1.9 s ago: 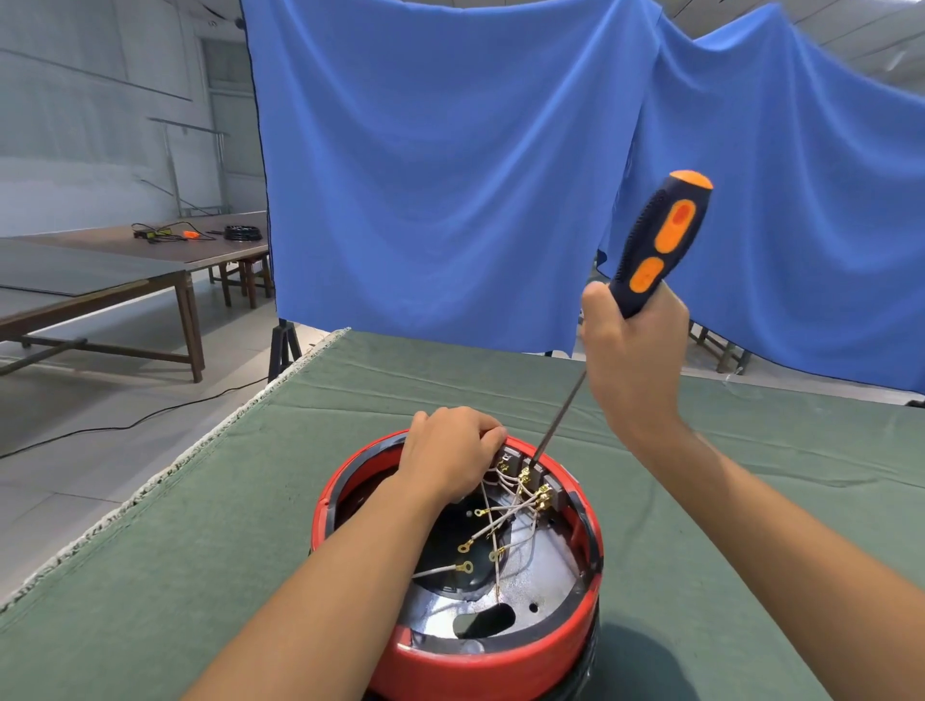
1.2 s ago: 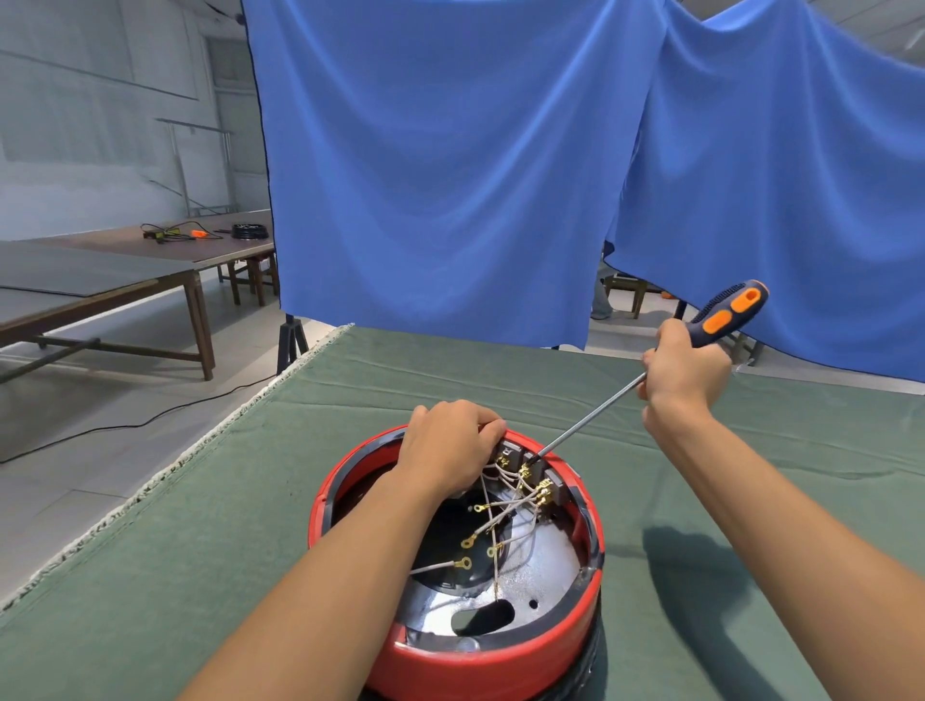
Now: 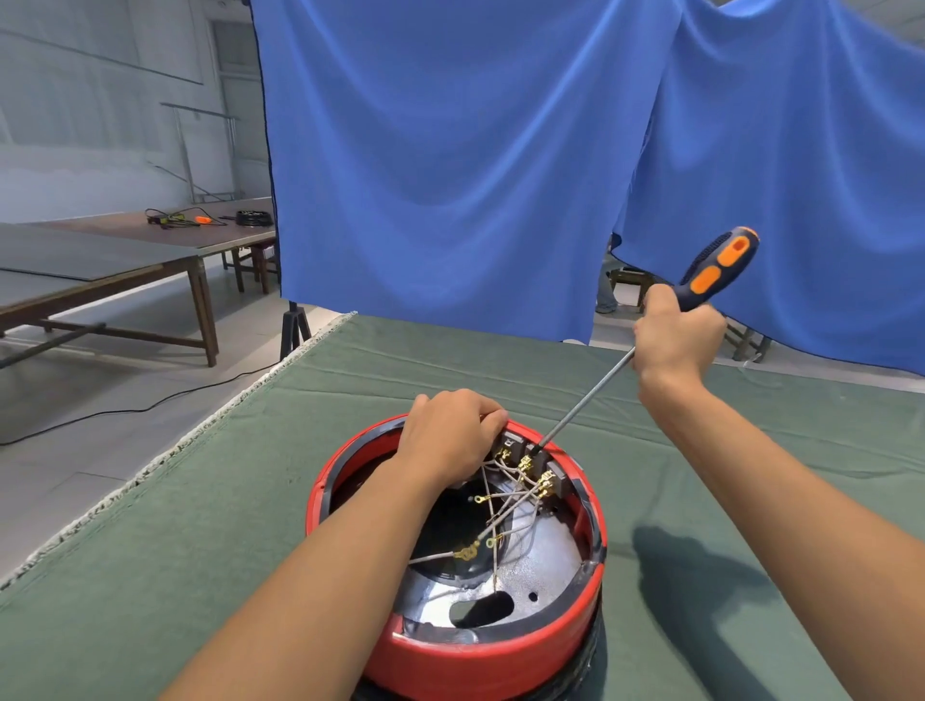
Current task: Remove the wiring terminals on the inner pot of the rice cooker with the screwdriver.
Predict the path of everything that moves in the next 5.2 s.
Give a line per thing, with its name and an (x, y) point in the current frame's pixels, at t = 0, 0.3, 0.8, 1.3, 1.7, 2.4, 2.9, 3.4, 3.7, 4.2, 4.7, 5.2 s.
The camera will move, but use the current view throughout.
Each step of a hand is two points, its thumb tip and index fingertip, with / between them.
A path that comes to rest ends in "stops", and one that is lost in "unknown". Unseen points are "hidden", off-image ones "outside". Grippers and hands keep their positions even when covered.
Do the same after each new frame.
black and orange screwdriver: (679, 304) (693, 326) (706, 311) (634, 288) (693, 291) (721, 302) (672, 285) (700, 292) (746, 316) (666, 394) (631, 401) (682, 379)
branched white wire with brass terminals: (515, 506) (515, 506) (515, 506) (515, 506) (515, 506) (515, 506) (515, 506) (515, 506) (498, 496) (491, 516) (525, 403) (610, 394)
left hand: (499, 399)/(500, 420) (492, 395)/(495, 408) (491, 397)/(495, 414) (493, 396)/(494, 416) (488, 399)/(494, 393) (525, 418)/(531, 412) (517, 415)/(531, 411) (482, 415)/(505, 413) (496, 428)/(516, 443) (527, 496)/(512, 501) (534, 363)/(527, 381) (556, 342)/(568, 354)
right hand: (652, 294)/(652, 307) (671, 310)/(671, 318) (672, 299)/(686, 314) (595, 272)/(617, 308) (652, 276)/(680, 313) (677, 289)/(694, 322) (627, 285)/(643, 307) (661, 285)/(676, 306) (705, 286)/(700, 314) (624, 369)/(627, 378) (575, 392)/(582, 390) (624, 365)/(634, 377)

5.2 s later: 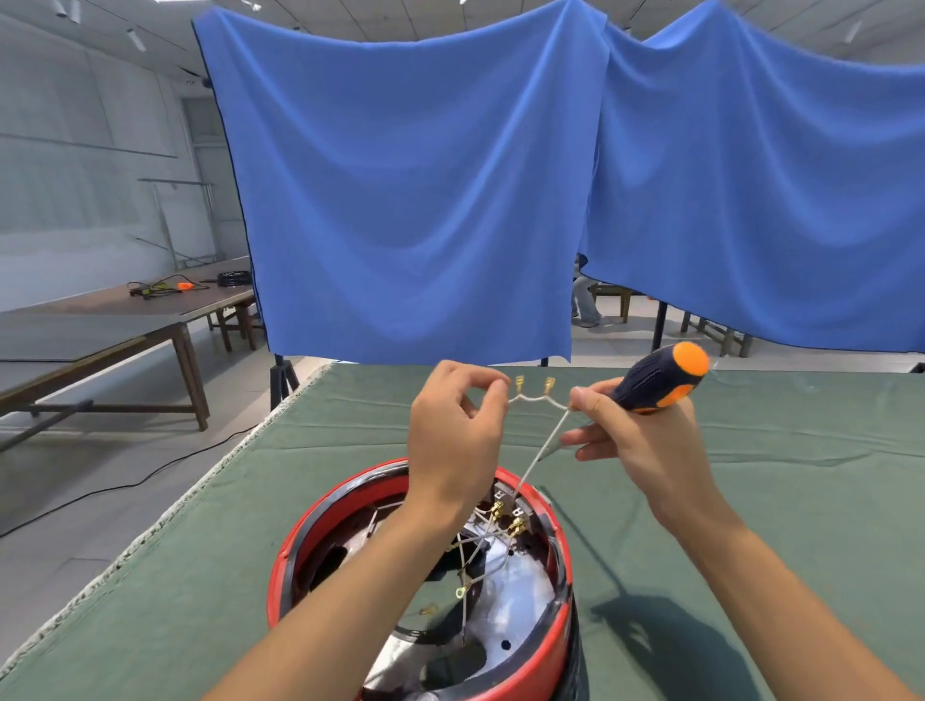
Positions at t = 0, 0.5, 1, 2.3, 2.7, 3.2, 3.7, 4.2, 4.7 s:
black and orange screwdriver: (624, 399) (652, 417) (623, 482) (591, 408) (586, 408) (573, 398) (564, 325) (583, 328) (580, 372)
red rice cooker body: (422, 610) (409, 593) (404, 589) (429, 598) stops
branched white wire with brass terminals: (559, 422) (600, 456) (597, 509) (573, 510) stops
left hand: (502, 379)/(514, 390) (518, 458)/(506, 471) (480, 438)/(474, 440) (438, 439)/(443, 451) (430, 465)/(453, 441) (423, 448)/(458, 430) (417, 457)/(458, 426) stops
right hand: (572, 392)/(581, 403) (604, 422)/(615, 432) (601, 494)/(598, 480) (573, 376)/(552, 413) (573, 378)/(554, 409) (556, 364)/(544, 396) (535, 317)/(537, 346) (557, 319)/(559, 333) (563, 345)/(563, 374)

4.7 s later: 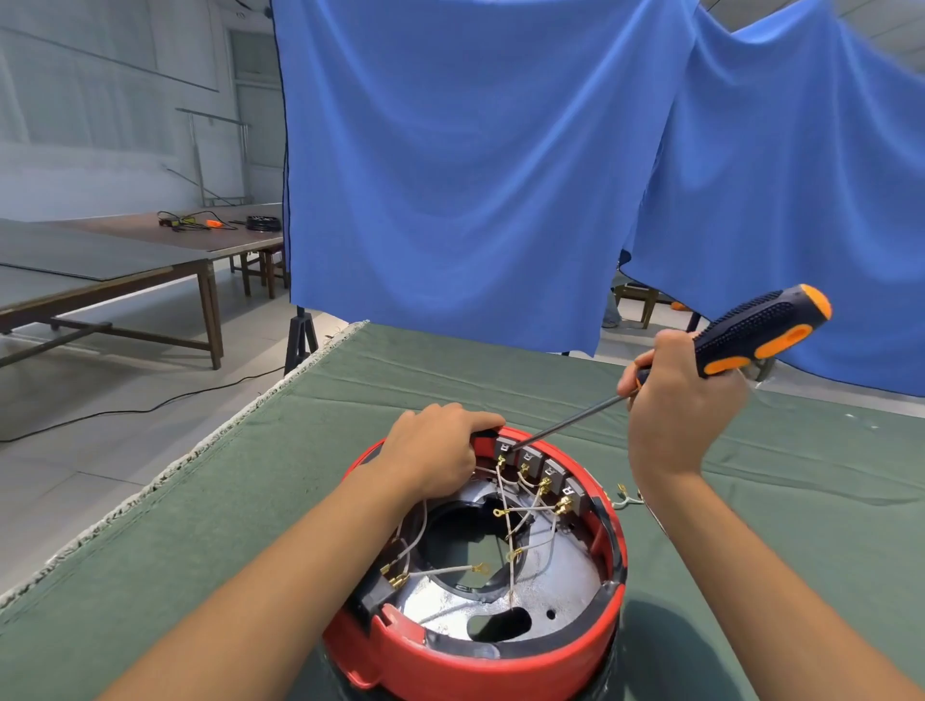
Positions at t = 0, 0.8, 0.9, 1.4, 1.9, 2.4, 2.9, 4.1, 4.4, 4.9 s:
black and orange screwdriver: (675, 366) (656, 339) (669, 345) (674, 371) (688, 392) (711, 383) (653, 376) (659, 492) (674, 466) (728, 391)
red rice cooker body: (477, 568) (480, 565) (479, 566) (480, 566) (480, 564) (477, 578) (477, 578) (483, 542) stops
single white wire with brass terminals: (510, 533) (510, 533) (510, 533) (510, 533) (508, 541) (499, 426) (602, 355) (645, 503) (671, 508) (671, 508)
left hand: (463, 433)/(507, 402) (461, 432)/(507, 401) (460, 433)/(508, 403) (460, 435)/(481, 402) (512, 468)/(493, 460) (493, 429)/(493, 423) (554, 333)/(546, 334) (518, 422)/(519, 395) (513, 425)/(520, 398) (506, 412)/(496, 398)
right hand: (657, 335)/(657, 365) (629, 325)/(634, 346) (646, 323)/(648, 350) (657, 340)/(642, 363) (674, 354)/(662, 385) (702, 344)/(679, 377) (583, 364)/(595, 368) (641, 496)/(626, 482) (644, 478)/(636, 452) (702, 352)/(690, 374)

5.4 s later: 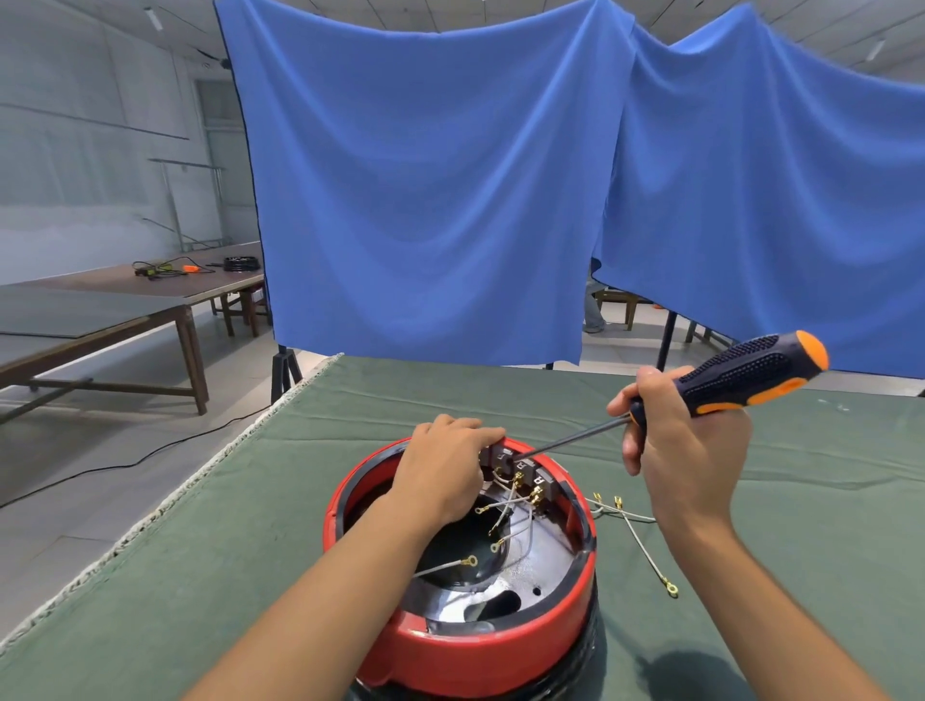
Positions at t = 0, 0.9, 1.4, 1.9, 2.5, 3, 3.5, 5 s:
black and orange screwdriver: (661, 403) (636, 358) (624, 321) (637, 380) (638, 335) (636, 408) (635, 345) (655, 357)
left hand: (466, 446)/(503, 415) (468, 454)/(480, 408) stops
right hand: (645, 367)/(627, 406) (615, 344)/(605, 368) (599, 320)/(589, 333) (616, 359)/(593, 381) (616, 325)/(611, 338) (614, 382)/(597, 411) (608, 332)/(602, 360) (630, 343)/(628, 358)

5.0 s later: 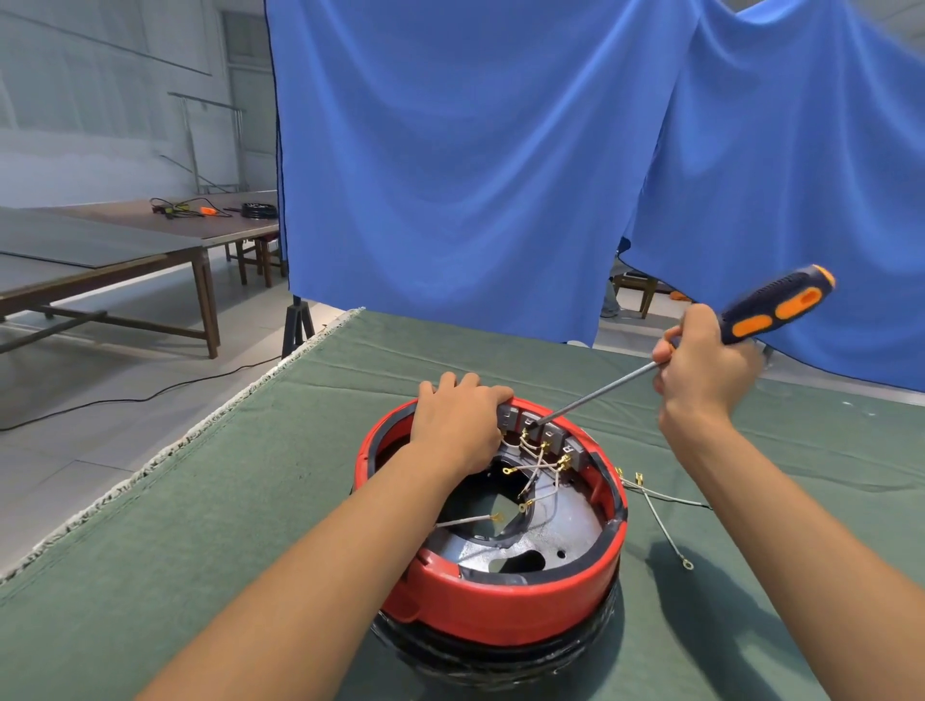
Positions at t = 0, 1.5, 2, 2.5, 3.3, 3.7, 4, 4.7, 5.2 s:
black and orange screwdriver: (708, 334) (708, 350) (702, 360) (705, 369) (651, 314) (733, 329) (766, 388) (756, 391) (758, 383)
left hand: (497, 420)/(510, 378) (499, 419)/(510, 377) (496, 419)/(511, 377) (493, 418)/(509, 380) (489, 418)/(511, 378) (483, 399)/(495, 382) (503, 422)/(499, 430) (518, 436)/(514, 453) (517, 425)/(510, 430)
right hand: (682, 318)/(679, 333) (688, 326)/(675, 347) (684, 339)/(675, 353) (684, 348)/(672, 361) (627, 306)/(627, 318) (707, 310)/(702, 329) (742, 359)/(724, 378) (737, 370)/(712, 383) (738, 350)/(715, 370)

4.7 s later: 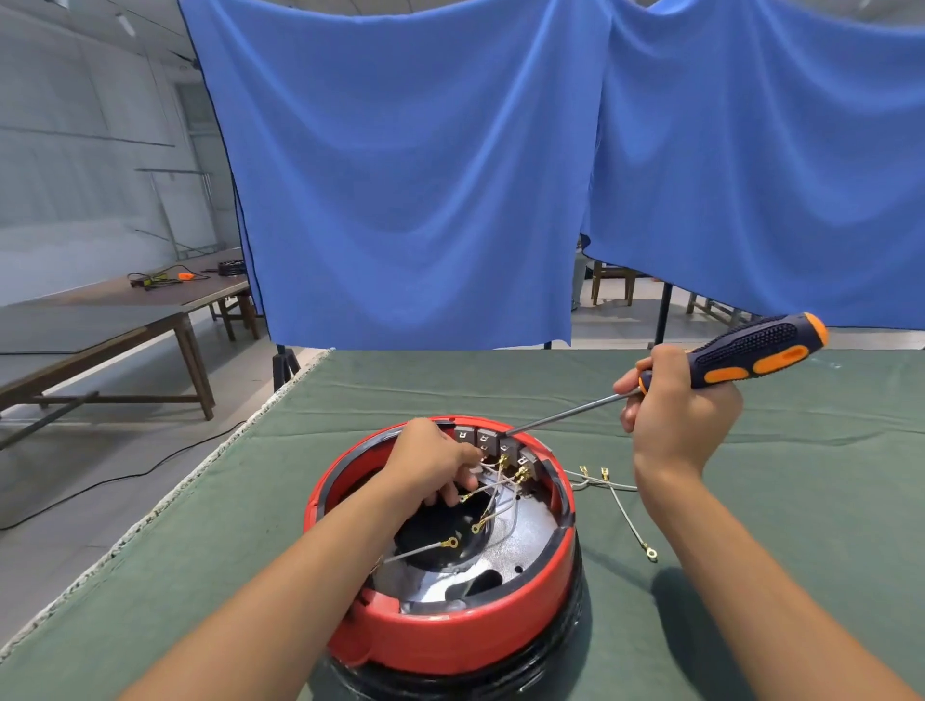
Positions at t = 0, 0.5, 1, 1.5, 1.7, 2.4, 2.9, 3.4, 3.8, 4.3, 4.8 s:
black and orange screwdriver: (673, 374) (658, 370) (633, 382) (626, 335) (636, 319) (566, 403) (618, 308) (637, 354) (579, 401) (642, 330) (662, 364)
left hand: (475, 454)/(473, 471) (470, 444)/(466, 450) (467, 450)/(468, 489) (471, 425)/(473, 406) (471, 428)/(474, 407) (467, 431)/(484, 405) (461, 432)/(485, 407) (461, 436)/(483, 407) (462, 439)/(484, 407) (462, 440)/(483, 404) (460, 426)/(450, 434)
right hand: (652, 357)/(633, 373) (640, 340)/(615, 365) (609, 347)/(582, 370) (604, 317)/(595, 349) (613, 306)/(605, 335) (528, 370)/(549, 407) (589, 298)/(589, 329) (612, 327)/(588, 356) (547, 372)/(550, 411) (617, 312)/(612, 336) (639, 339)/(620, 367)

